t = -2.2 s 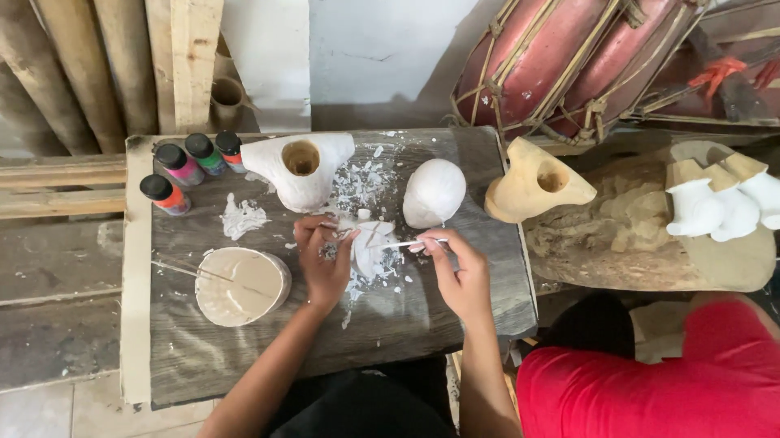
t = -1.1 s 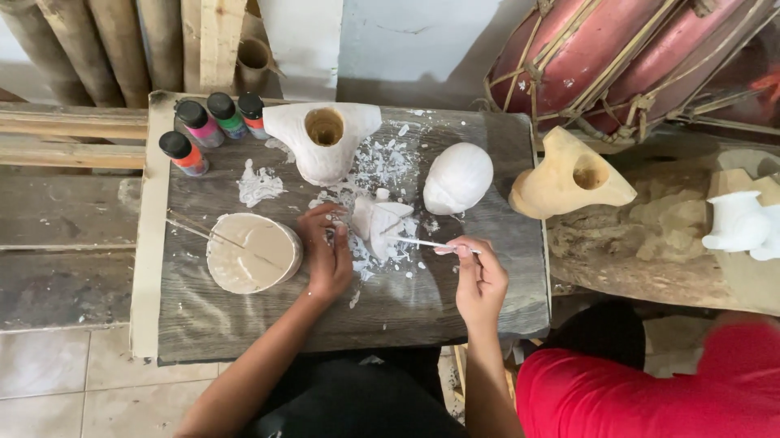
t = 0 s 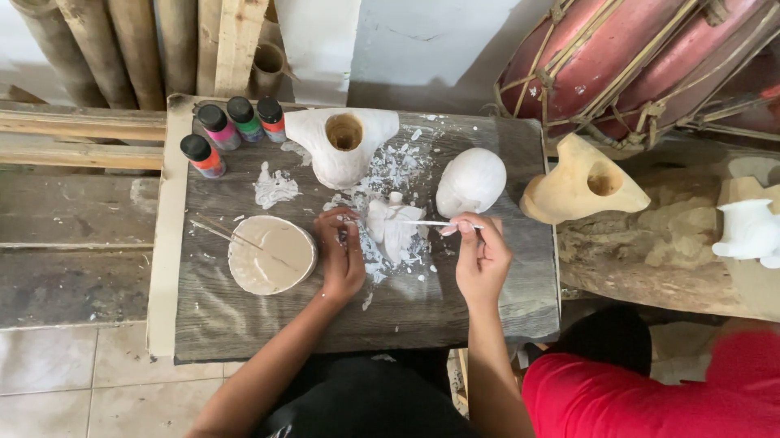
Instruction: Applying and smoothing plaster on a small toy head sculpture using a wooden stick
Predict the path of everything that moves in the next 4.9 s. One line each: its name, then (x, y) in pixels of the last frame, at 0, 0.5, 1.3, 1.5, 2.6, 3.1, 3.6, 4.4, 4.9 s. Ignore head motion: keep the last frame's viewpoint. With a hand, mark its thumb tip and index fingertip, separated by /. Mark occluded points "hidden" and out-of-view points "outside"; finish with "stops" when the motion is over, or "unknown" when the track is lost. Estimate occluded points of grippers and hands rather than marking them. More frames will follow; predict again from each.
thin white plaster-coated stick: (439, 223) (450, 232) (450, 242) (453, 230) (449, 249) (450, 254) (444, 249) (441, 248) (453, 226)
right hand: (464, 220)/(450, 222) (476, 229)/(462, 234) (482, 236)/(468, 242) (485, 232)/(470, 235) (476, 245)/(462, 250) (474, 245)/(461, 252) (473, 245)/(459, 251) (471, 243)/(457, 249) (479, 228)/(465, 231)

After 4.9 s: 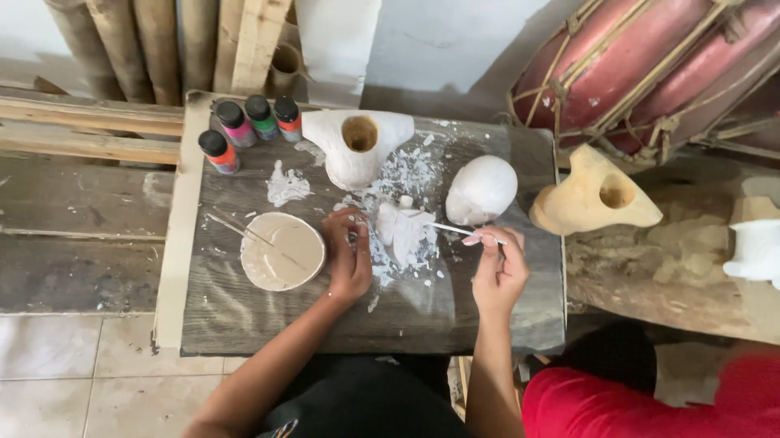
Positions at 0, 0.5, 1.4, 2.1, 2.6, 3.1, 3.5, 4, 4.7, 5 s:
thin white plaster-coated stick: (463, 231) (457, 233) (459, 242) (411, 250) (360, 245) (314, 241) (458, 237) (451, 232) (452, 241) (451, 233)
left hand: (362, 228)/(359, 234) (361, 227)/(359, 233) (358, 226)/(359, 231) (358, 229)/(360, 236) (345, 216)/(343, 223) (355, 239)/(362, 235) (349, 228)/(353, 228) stops
right hand: (489, 234)/(475, 237) (482, 234)/(470, 237) (482, 239)/(469, 244) (455, 257)/(435, 253) (291, 247)/(286, 252) (341, 229)/(328, 233) (506, 235)/(499, 242) (490, 232)/(476, 234) (488, 238)/(472, 241) (488, 229)/(473, 232)

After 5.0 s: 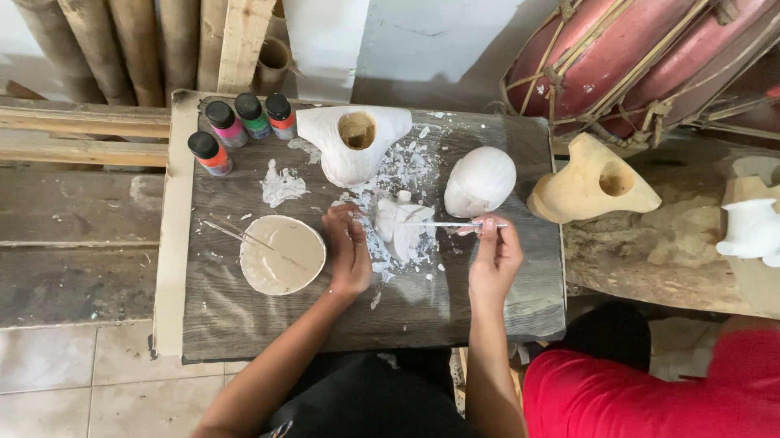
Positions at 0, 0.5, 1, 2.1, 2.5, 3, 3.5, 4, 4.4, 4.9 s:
thin white plaster-coated stick: (453, 225) (461, 219) (459, 217) (460, 215) (455, 221) (458, 233) (463, 241) (462, 242) (468, 240) (471, 237)
right hand: (491, 219)/(475, 223) (499, 219)/(483, 222) (495, 214)/(478, 215) (492, 215)/(476, 217) (492, 220)/(476, 223) (496, 231)/(483, 235) (508, 247)/(499, 247) (507, 240)/(499, 243) (512, 243)/(503, 246) (514, 242)/(504, 245)

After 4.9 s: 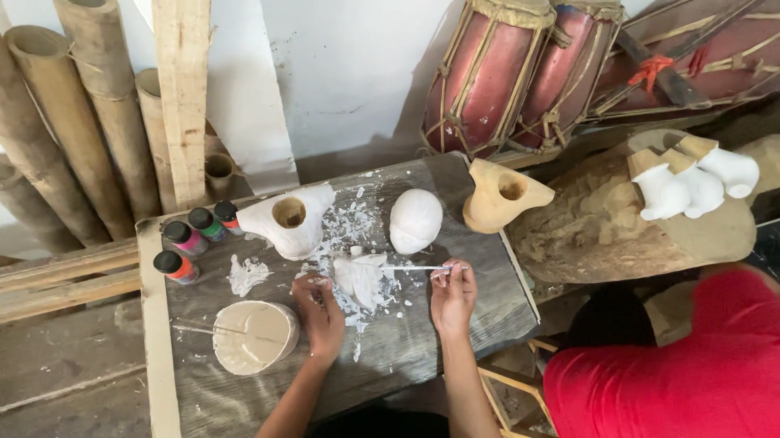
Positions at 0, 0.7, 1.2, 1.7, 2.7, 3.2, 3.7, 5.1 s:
thin white plaster-coated stick: (422, 268) (429, 266) (427, 265) (423, 267) (410, 267) (404, 269) (409, 270) (412, 268)
right hand: (458, 262)/(452, 266) (464, 263)/(456, 264) (459, 262)/(452, 265) (459, 260)/(450, 261) (435, 259)/(428, 264) (433, 260)/(427, 265) (436, 258)/(430, 265) (440, 259)/(434, 266)

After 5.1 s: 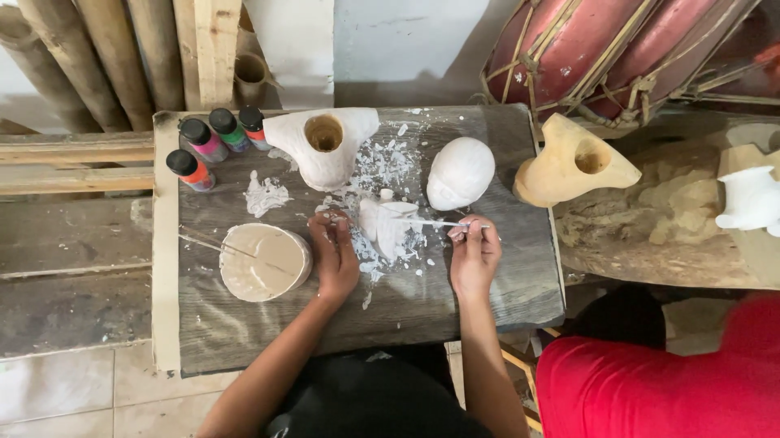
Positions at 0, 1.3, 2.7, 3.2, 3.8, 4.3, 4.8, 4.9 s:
right hand: (478, 220)/(469, 227) (494, 227)/(486, 233) stops

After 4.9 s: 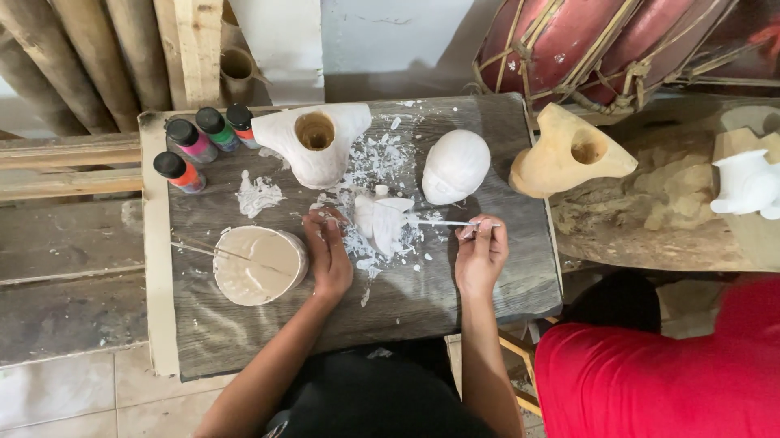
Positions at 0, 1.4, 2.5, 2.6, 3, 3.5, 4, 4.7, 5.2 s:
thin white plaster-coated stick: (453, 224) (440, 221) hidden hidden (340, 216) (422, 217) (418, 224) (412, 220) (405, 197)
right hand: (490, 221)/(480, 225) (478, 223)/(469, 224) (272, 253)/(262, 266) (276, 252)/(269, 263) (378, 192)/(366, 200) (462, 206)/(452, 211) (454, 210)/(439, 216) (448, 209)/(434, 216) (445, 188)/(431, 194)

